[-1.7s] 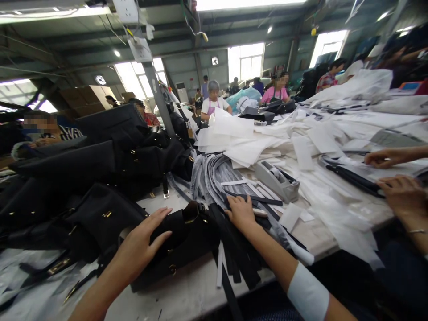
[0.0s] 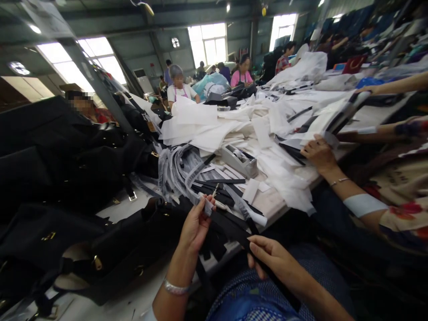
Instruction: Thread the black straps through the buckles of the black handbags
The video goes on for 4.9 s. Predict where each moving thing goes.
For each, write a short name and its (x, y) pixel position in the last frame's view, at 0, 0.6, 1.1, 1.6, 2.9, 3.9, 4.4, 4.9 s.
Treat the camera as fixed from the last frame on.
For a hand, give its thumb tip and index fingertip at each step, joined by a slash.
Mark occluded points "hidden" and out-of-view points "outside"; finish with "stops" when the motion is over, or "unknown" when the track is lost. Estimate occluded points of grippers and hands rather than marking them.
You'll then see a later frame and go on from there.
black strap in clear plastic sleeve: (229, 227) (230, 224) (226, 221) (231, 257) (217, 266) (205, 271) (193, 277) (103, 271)
left hand: (206, 200)/(206, 196) (218, 209)/(224, 206) (231, 230)/(237, 239) unknown
right hand: (248, 241)/(245, 254) (258, 241)/(247, 237) (254, 224)/(233, 227) (238, 214)/(228, 221) (276, 228)/(272, 216) (254, 234)/(249, 223) (202, 222)/(203, 231) (165, 203)/(161, 199)

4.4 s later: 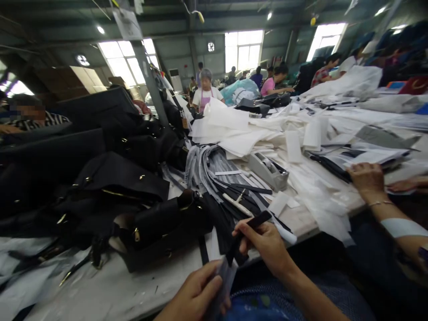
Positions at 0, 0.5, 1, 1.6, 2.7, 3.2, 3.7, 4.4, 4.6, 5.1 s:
black handbag with gold hardware: (164, 230) (164, 230) (171, 231) (177, 245) (178, 246) (182, 247) (182, 249) (185, 250) stops
black strap in clear plastic sleeve: (226, 272) (156, 243) (141, 234) (132, 275) (146, 271) (136, 299) (136, 302) (149, 300) (153, 300) (156, 298)
left hand: (224, 273)/(233, 272) (179, 217)/(182, 217) (178, 195)/(176, 204) (192, 219)/(178, 230) (205, 225)/(195, 234) (204, 226)/(205, 208) (201, 234)/(205, 219) (206, 244)/(209, 231) (208, 246)/(211, 232) (207, 246)/(211, 234)
right hand: (240, 223)/(236, 231) (209, 196)/(202, 192) (191, 211)/(194, 197) (200, 227)/(199, 212) (197, 232)/(200, 222) (206, 231)/(207, 222) (209, 231)/(207, 230) (216, 238)/(214, 240) (218, 240)/(216, 242) (222, 242)/(219, 245)

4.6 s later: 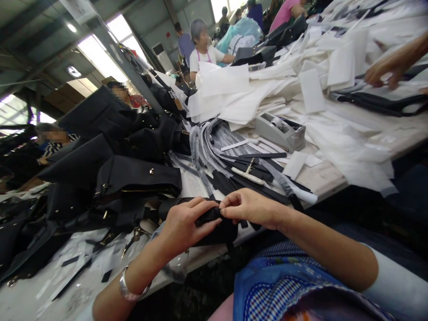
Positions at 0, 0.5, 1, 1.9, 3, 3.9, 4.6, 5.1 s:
black strap in clear plastic sleeve: (170, 269) (172, 268) (175, 266) (169, 273) (180, 277) (181, 278) (183, 275) (194, 216)
left hand: (216, 220)/(218, 208) (216, 220)/(218, 209) (215, 221)/(217, 208) (213, 220)/(213, 207) (210, 212)/(205, 208) (213, 214)/(208, 211) (207, 213)/(204, 212) (206, 212)/(205, 211)
right hand: (223, 214)/(221, 217) (226, 215)/(225, 218) (237, 217)/(233, 217) (261, 215)/(259, 215) (219, 210)/(214, 210) (220, 212)/(215, 210) (218, 212)/(218, 212) (247, 181)/(246, 171)

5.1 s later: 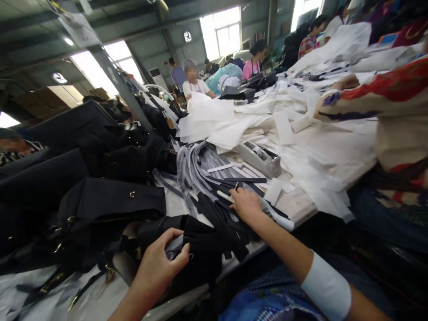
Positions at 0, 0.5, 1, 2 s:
black handbag with gold hardware: (179, 254) (173, 255) (167, 261) (163, 264)
white T-handled punch tool: (232, 199) (242, 198) (221, 244) (211, 255)
right hand: (232, 205)/(231, 195) (239, 199)/(231, 192) (205, 256)/(209, 267) (198, 263)/(200, 274)

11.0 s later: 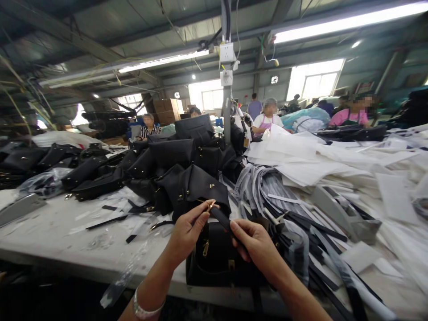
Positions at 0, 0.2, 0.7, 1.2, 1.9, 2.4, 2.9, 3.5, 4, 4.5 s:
black strap in clear plastic sleeve: (247, 228) (248, 229) (292, 237) (285, 235) (278, 233) (269, 239) (272, 237) (272, 235) (268, 233) (271, 235)
left hand: (209, 214)/(214, 201) (223, 227)/(229, 215) (241, 239)/(247, 223) (256, 238)/(259, 224) (258, 239)/(259, 226) (257, 238)/(260, 227) (254, 234)/(254, 222) (258, 239)/(260, 226) (258, 232)/(260, 222) (259, 238)/(258, 220)
right hand: (230, 221)/(230, 238) (232, 219)/(230, 235) (229, 215)/(223, 203) (348, 198)/(330, 188) (287, 217)/(274, 218) (298, 218)/(296, 218) (279, 229)/(273, 220) (285, 224)/(278, 222) stops

